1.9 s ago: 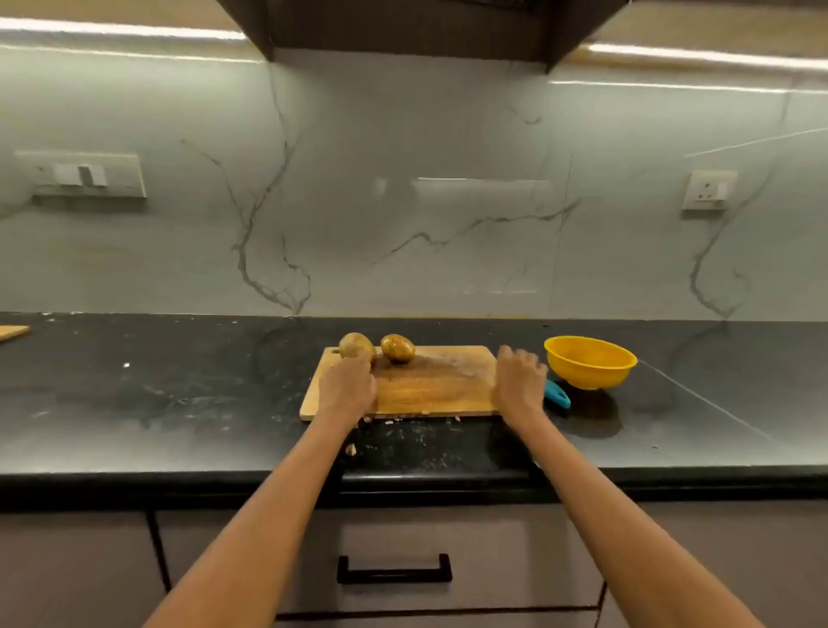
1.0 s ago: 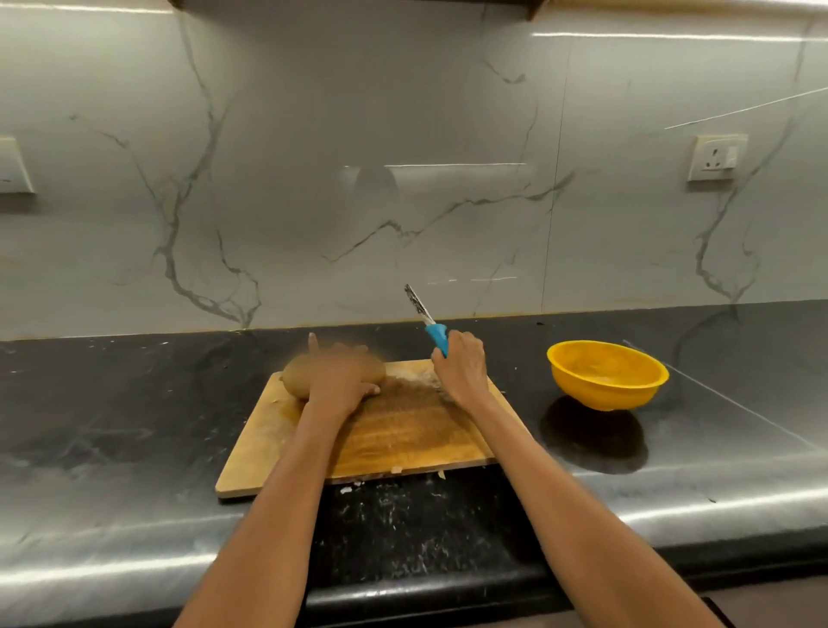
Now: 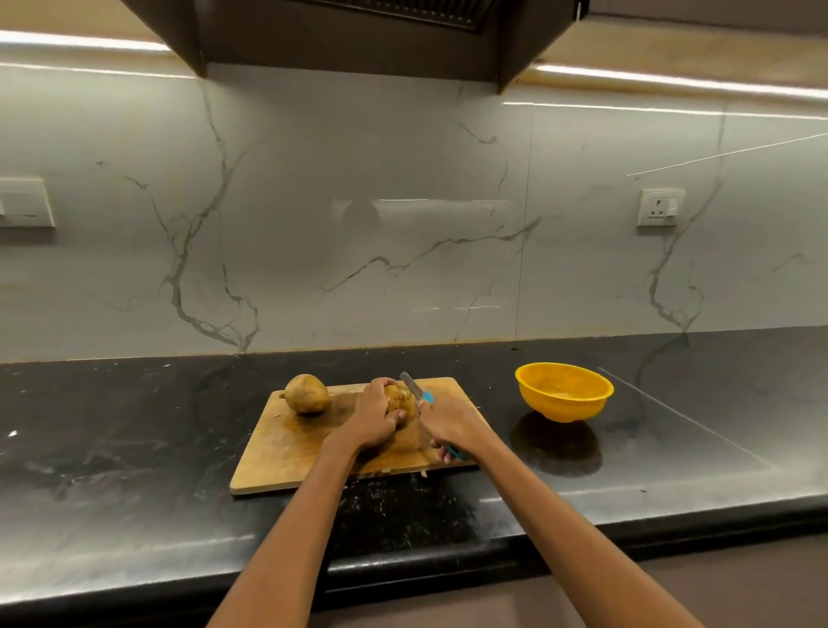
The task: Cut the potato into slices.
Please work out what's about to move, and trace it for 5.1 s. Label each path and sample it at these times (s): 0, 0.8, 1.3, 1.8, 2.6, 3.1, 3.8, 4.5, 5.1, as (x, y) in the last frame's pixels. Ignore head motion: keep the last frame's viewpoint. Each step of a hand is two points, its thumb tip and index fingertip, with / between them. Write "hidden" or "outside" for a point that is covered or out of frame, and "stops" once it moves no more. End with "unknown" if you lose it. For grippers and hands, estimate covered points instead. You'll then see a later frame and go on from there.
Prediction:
knife with blue handle: (424, 396) (418, 404) (431, 397) (423, 398) (413, 405) (431, 431) (421, 399) (415, 410) (420, 438)
left hand: (404, 411)/(394, 379) (402, 411)/(396, 381) (400, 402)/(393, 380) (403, 405)/(391, 381) (398, 408)/(391, 383) (393, 404)/(380, 381) (395, 406)/(385, 382) (388, 406)/(382, 380) (389, 403)/(375, 382)
right hand: (426, 402)/(427, 422) (412, 415)/(421, 427) (427, 400)/(430, 422) (416, 404)/(423, 428) (407, 411)/(416, 436) (427, 432)/(439, 459) (415, 402)/(423, 423) (410, 418)/(420, 443) (418, 453)/(432, 474)

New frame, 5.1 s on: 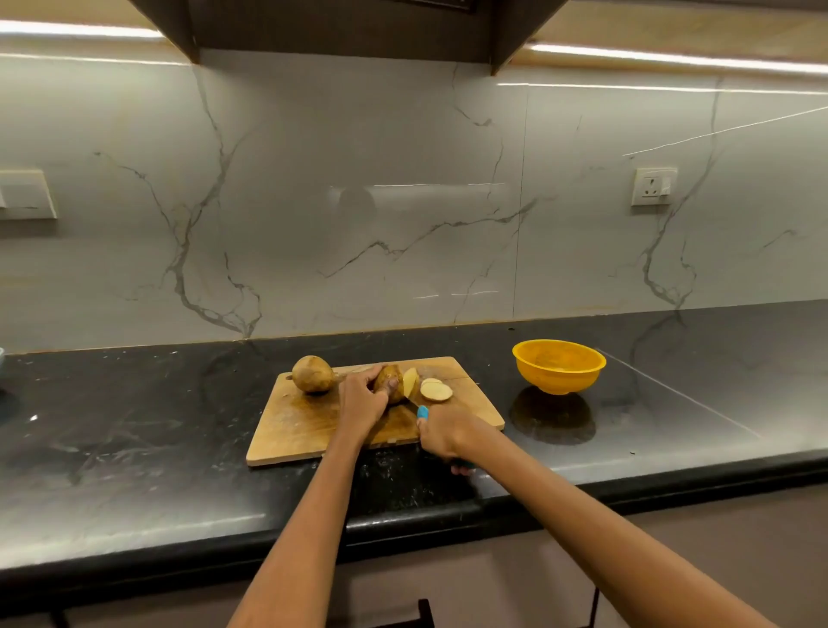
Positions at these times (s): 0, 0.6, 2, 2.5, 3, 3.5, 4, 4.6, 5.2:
knife with blue handle: (423, 412) (428, 378) (406, 384) (406, 407) (415, 413) (424, 405) (407, 385) (405, 390) (403, 392)
right hand: (421, 426)/(435, 445) (426, 380)/(433, 413) (405, 395)/(418, 414) (407, 422)/(419, 433) (411, 418)/(425, 436) (423, 412)/(435, 412) (404, 389)/(413, 405) (400, 398)/(414, 421) (399, 402)/(411, 424)

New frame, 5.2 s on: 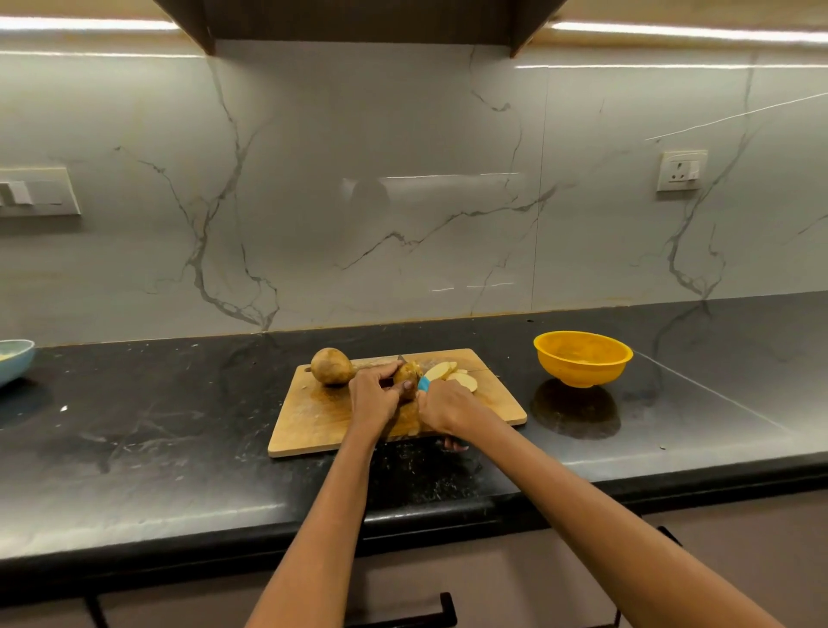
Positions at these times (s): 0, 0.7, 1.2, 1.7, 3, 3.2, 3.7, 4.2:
knife with blue handle: (423, 383) (446, 394) (427, 333) (441, 334) (422, 394) (421, 399) (428, 389) (418, 389)
left hand: (406, 382)/(397, 358) (389, 380)/(375, 351) (412, 388)/(383, 347) (407, 369)/(397, 357) (408, 388)/(390, 362) stops
right hand: (419, 394)/(431, 416) (444, 397)/(458, 407) (422, 345)/(429, 353) (435, 343)/(436, 357) (417, 408)/(430, 428) (421, 414)/(431, 427) (424, 392)/(430, 416) (413, 396)/(426, 418)

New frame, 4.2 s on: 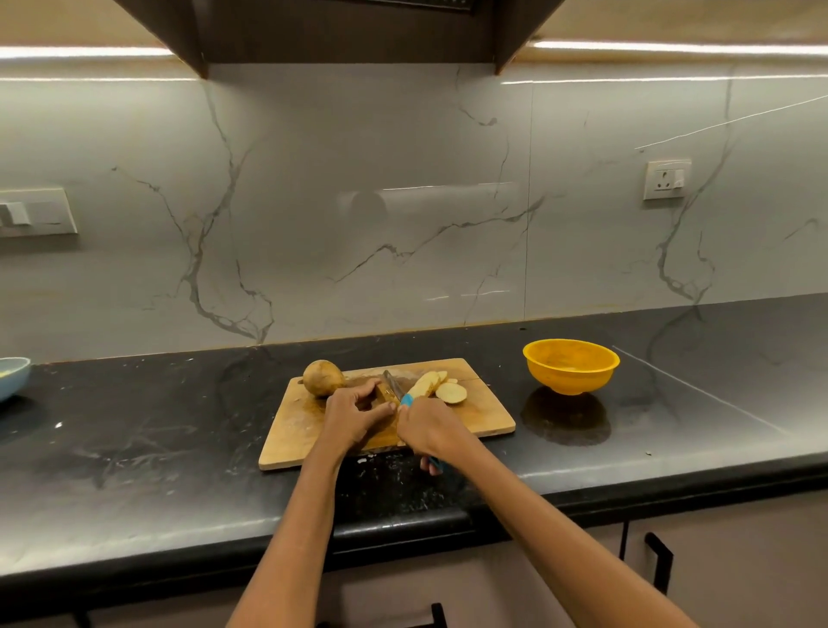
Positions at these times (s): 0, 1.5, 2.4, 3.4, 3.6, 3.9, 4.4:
knife with blue handle: (406, 400) (413, 404) (412, 420) (407, 403) (400, 393) (402, 401) (396, 401)
right hand: (401, 407)/(415, 429) (408, 410)/(422, 432) (410, 435)/(427, 453) (401, 408)/(414, 432) (394, 398)/(410, 422) (397, 409)/(414, 434) (391, 407)/(406, 427)

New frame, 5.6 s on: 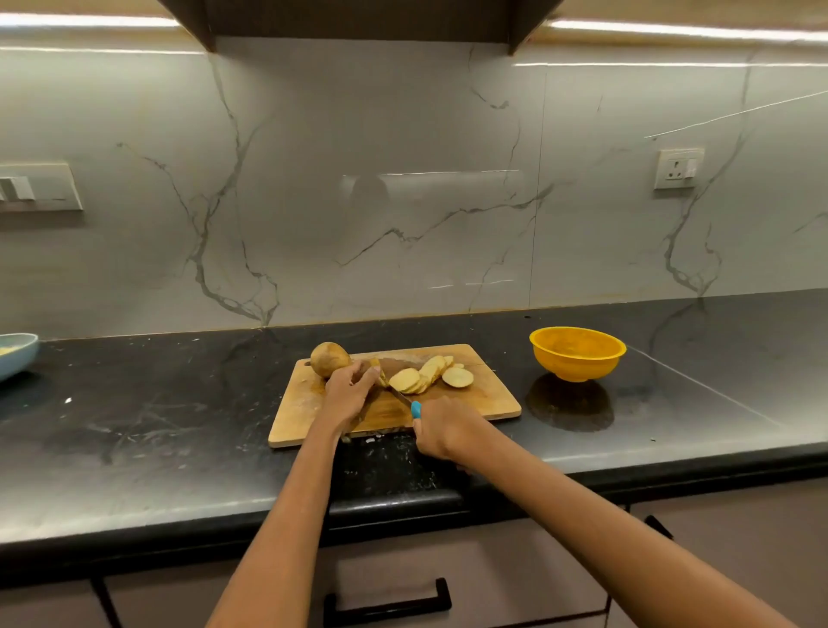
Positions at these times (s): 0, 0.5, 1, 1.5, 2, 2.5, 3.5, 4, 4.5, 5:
knife with blue handle: (417, 409) (461, 353) (462, 335) (469, 335) (477, 319) (467, 312) (473, 313) (466, 317) (446, 321) (440, 327)
oval brown potato: (380, 375) (415, 373) (431, 358) (447, 354) (450, 344) (452, 344) (456, 346) (442, 352) stops
round brown potato: (329, 360) (329, 360) (329, 360) (329, 360) (329, 360) (329, 360) (329, 360) (327, 359) (368, 358) (386, 370)
left hand: (378, 366)/(368, 361) (415, 396)/(407, 361) (427, 365)/(415, 337) (441, 376)/(426, 344) (425, 356)/(413, 335) (439, 372)/(441, 351) (443, 343)/(447, 329) (358, 346)/(321, 329) (382, 357)/(363, 336) (403, 370)/(391, 343)
right hand: (417, 425)/(429, 427) (459, 359)/(467, 367) (457, 341)/(467, 344) (465, 338)/(473, 344) (475, 324)/(485, 329) (462, 319)/(471, 326) (469, 318)/(476, 328) (460, 326)/(470, 331) (442, 330)/(451, 332) (436, 333)/(444, 343)

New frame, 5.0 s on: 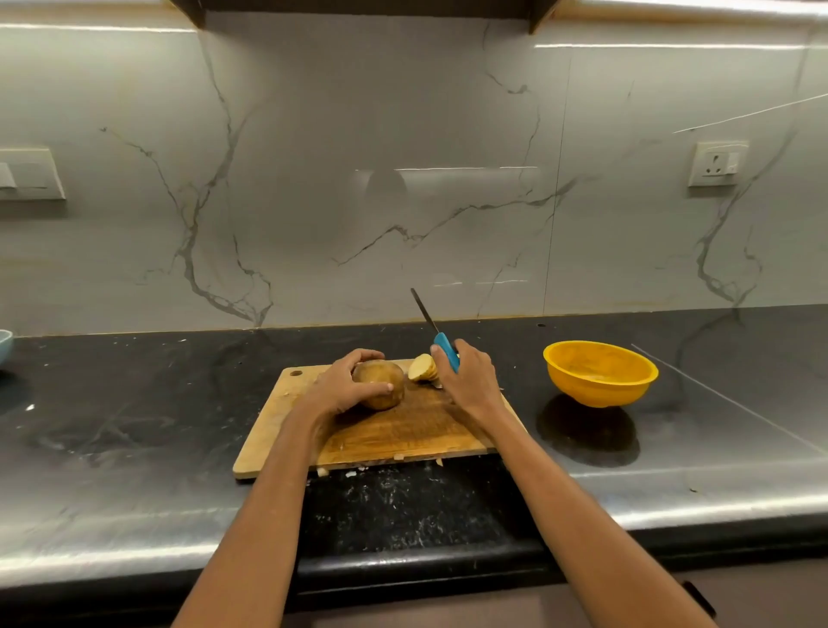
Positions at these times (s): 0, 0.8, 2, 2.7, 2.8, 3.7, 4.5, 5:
knife with blue handle: (440, 338) (425, 385) (404, 386) (408, 420) (416, 420) (399, 377) (392, 392) (408, 422)
left hand: (396, 387)/(384, 354) (405, 383)/(390, 353) (389, 379)/(379, 360) (370, 372)/(359, 359) (374, 375)/(361, 358) (382, 376)/(373, 360) (375, 374)/(368, 361) (365, 371)/(356, 360)
right hand: (435, 345)/(444, 357) (421, 385)/(424, 418) (401, 399)/(404, 419) (409, 440)/(420, 455) (417, 432)/(426, 454) (399, 386)/(399, 412) (395, 419)/(407, 427) (406, 426)/(424, 451)

